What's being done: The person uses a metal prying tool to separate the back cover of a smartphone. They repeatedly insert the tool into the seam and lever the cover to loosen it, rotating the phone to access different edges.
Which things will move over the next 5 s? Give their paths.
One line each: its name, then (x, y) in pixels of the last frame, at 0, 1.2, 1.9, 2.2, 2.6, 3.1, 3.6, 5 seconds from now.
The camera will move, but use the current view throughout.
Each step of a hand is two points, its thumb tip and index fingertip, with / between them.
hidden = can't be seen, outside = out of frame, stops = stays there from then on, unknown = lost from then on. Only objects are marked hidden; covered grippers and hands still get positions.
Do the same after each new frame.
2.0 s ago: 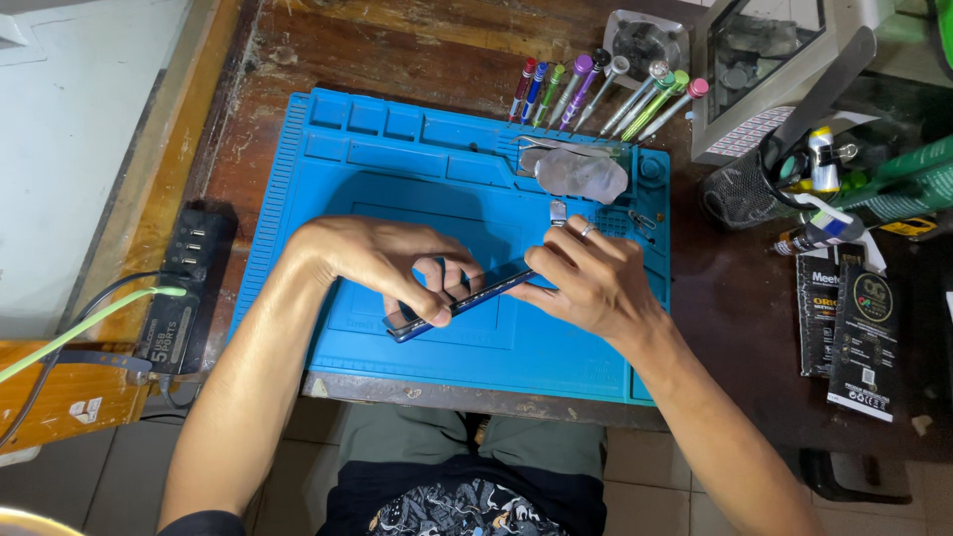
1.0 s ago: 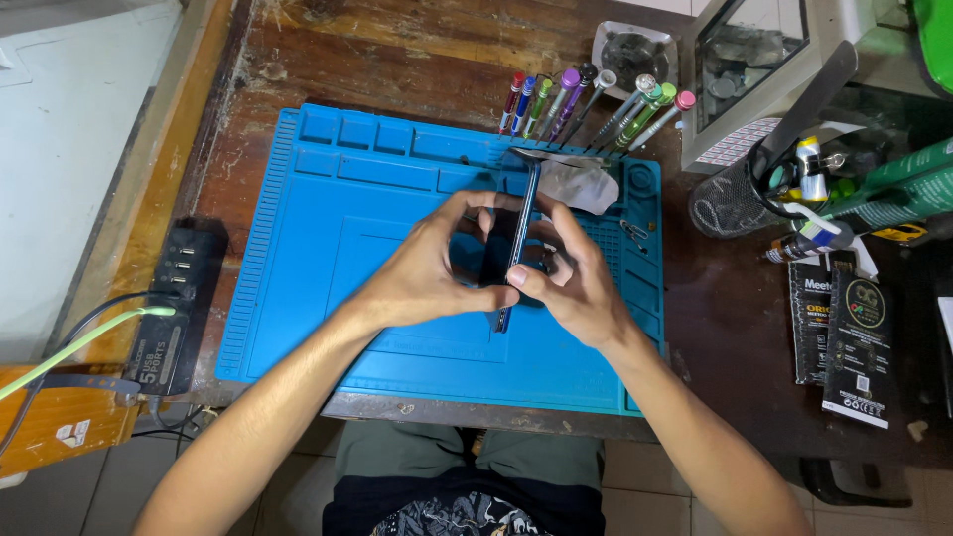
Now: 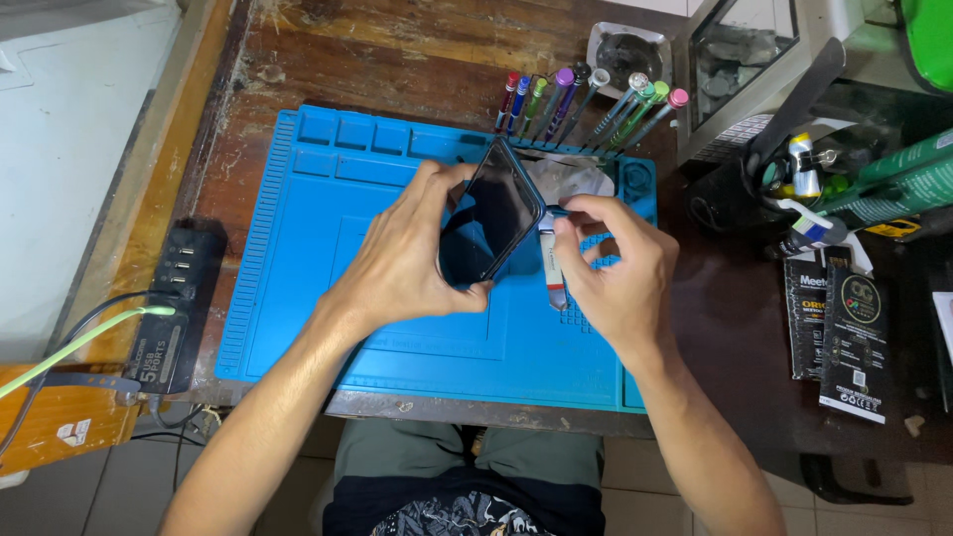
smartphone body: (488, 217) (497, 224) (513, 232) (515, 234) (514, 237) (485, 245) (481, 248) (477, 255)
flat metal prying tool: (552, 265) (672, 202) (655, 224) (654, 224) (647, 240) (610, 282) (591, 306) (599, 314)
left hand: (477, 295)/(479, 172) (490, 306)/(495, 188) (506, 304)/(493, 191) (506, 305)/(493, 191) (522, 301)/(494, 193) (529, 281)/(472, 206) (520, 277)/(464, 200) (516, 272)/(457, 214)
right hand: (571, 227)/(569, 199) (615, 223)/(642, 191) (591, 241)/(591, 233) (592, 238)/(589, 231) (580, 242)/(590, 231) (543, 264)/(553, 255) (542, 258)/(553, 262) (544, 260)/(546, 264)

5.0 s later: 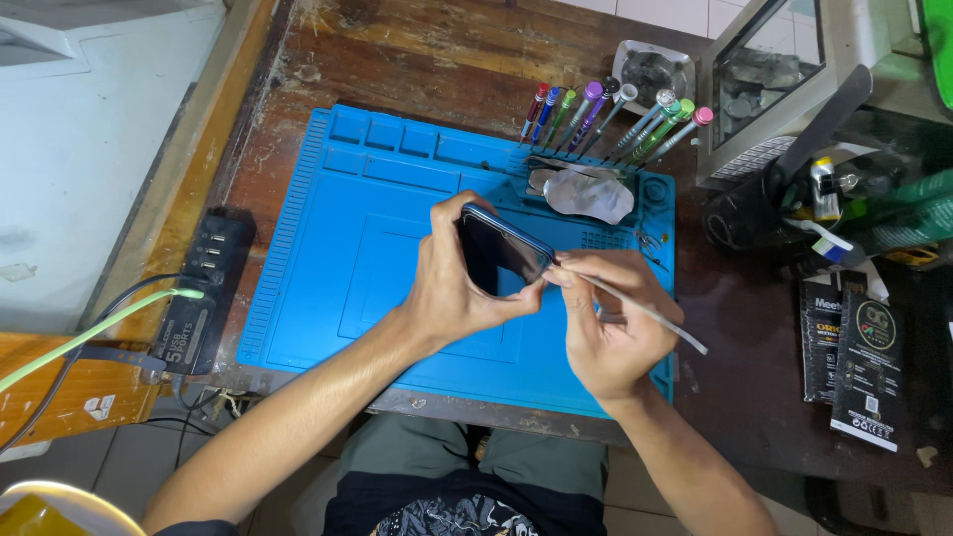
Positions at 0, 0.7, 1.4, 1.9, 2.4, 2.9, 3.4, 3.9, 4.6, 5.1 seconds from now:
smartphone body: (500, 252) (497, 255) (498, 258) (499, 255) (492, 260) (484, 266) (489, 272) (488, 263) (483, 265) (480, 240)
flat metal prying tool: (633, 304) (619, 306) (619, 294) (648, 258) (637, 272) (614, 324) (609, 337) (613, 305) (610, 294) (613, 239)
left hand: (538, 271)/(484, 211) (527, 271)/(487, 213) (526, 265)/(485, 219) (527, 264)/(487, 216) (538, 266)/(480, 226) (528, 274)/(467, 241) (537, 277)/(472, 251) (534, 273)/(472, 237) (533, 277)/(471, 236) (532, 267)/(468, 221)
right hand: (566, 260)/(568, 264) (554, 270)/(565, 274) (557, 255)/(564, 260) (562, 259)/(568, 257) (560, 269)/(560, 257) (548, 285)/(546, 285) (552, 284)/(556, 284) (546, 270)/(549, 272) (546, 270)/(548, 276) (550, 256)/(545, 265)

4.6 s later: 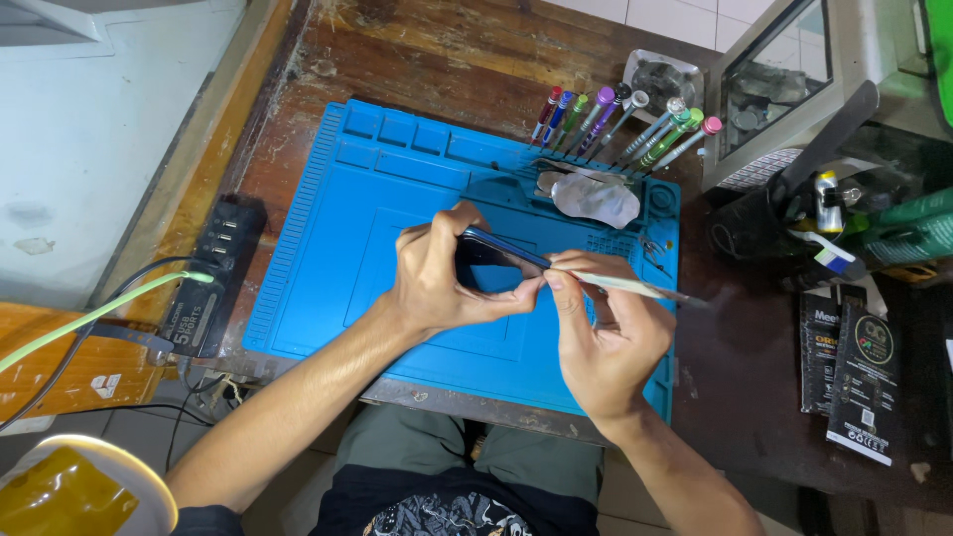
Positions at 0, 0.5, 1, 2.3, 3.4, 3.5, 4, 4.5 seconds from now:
smartphone body: (494, 261) (492, 236) (492, 235) (473, 234) (501, 278) (503, 278) (488, 235) (493, 234)
flat metal prying tool: (625, 286) (631, 235) (630, 249) (504, 266) stops
left hand: (543, 275)/(484, 231) (541, 265)/(481, 217) (540, 265)/(480, 215) (479, 166)/(481, 194) (496, 331)/(515, 225) (498, 330)/(519, 224) (497, 183)/(471, 150) (498, 177)/(457, 150)
right hand: (556, 267)/(558, 273) (560, 255)/(555, 263) (553, 260)/(552, 254) (534, 293)/(559, 220) (493, 324)/(525, 222) (492, 332)/(522, 226) (501, 307)/(498, 288) (514, 313)/(501, 294)

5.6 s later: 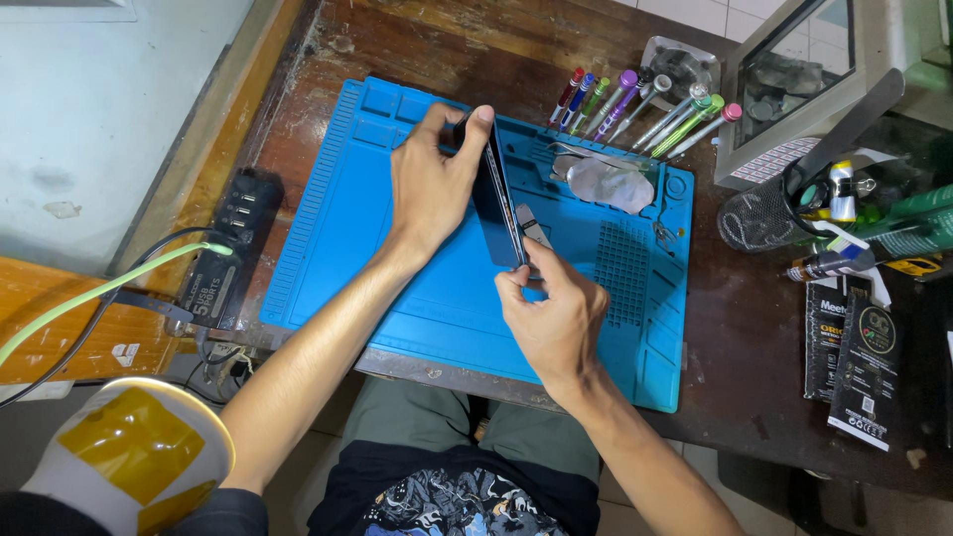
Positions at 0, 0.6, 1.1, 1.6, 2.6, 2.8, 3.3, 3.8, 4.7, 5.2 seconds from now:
smartphone body: (496, 201) (492, 194) (493, 194) (492, 192) (493, 200) (493, 201) (476, 220) (485, 212) (493, 274) (477, 286)
blue phone back cover: hidden hidden hidden hidden hidden hidden (492, 213) (492, 212) (498, 279) (481, 292)
left hand: (487, 111)/(475, 133) (476, 108)/(469, 139) (474, 105)/(468, 153) (471, 104)/(466, 133) (468, 124)/(468, 116) (464, 125)/(465, 115) (459, 156)/(490, 115) (415, 171)/(485, 96) (477, 296)/(519, 262) (459, 307)/(481, 273)
right hand: (529, 272)/(520, 248) (517, 263)/(518, 249) (509, 263)/(524, 252) (507, 271)/(515, 252) (522, 283)/(513, 258) (525, 283)/(515, 259) (479, 309)/(505, 235) (506, 294)/(563, 225) (556, 252)/(552, 237) (544, 266)/(547, 269)

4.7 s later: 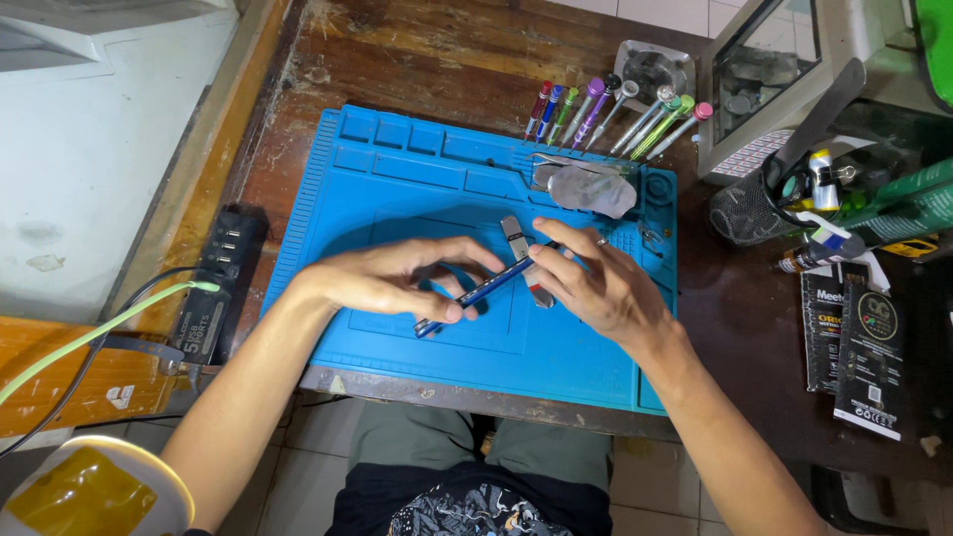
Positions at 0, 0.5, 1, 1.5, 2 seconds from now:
smartphone body: (474, 292) (459, 305) (454, 306) (450, 292) (427, 276)
blue phone back cover: (479, 296) (463, 311) (458, 312) (465, 335) (464, 334)
left hand: (456, 315)/(499, 278) (440, 328)/(462, 291) (434, 330)/(453, 307) (415, 320)/(445, 308) (392, 259)/(411, 272)
right hand: (538, 264)/(529, 250) (526, 279)/(528, 282) (512, 284)/(528, 280) (527, 281)/(539, 290) (523, 285)/(530, 285)

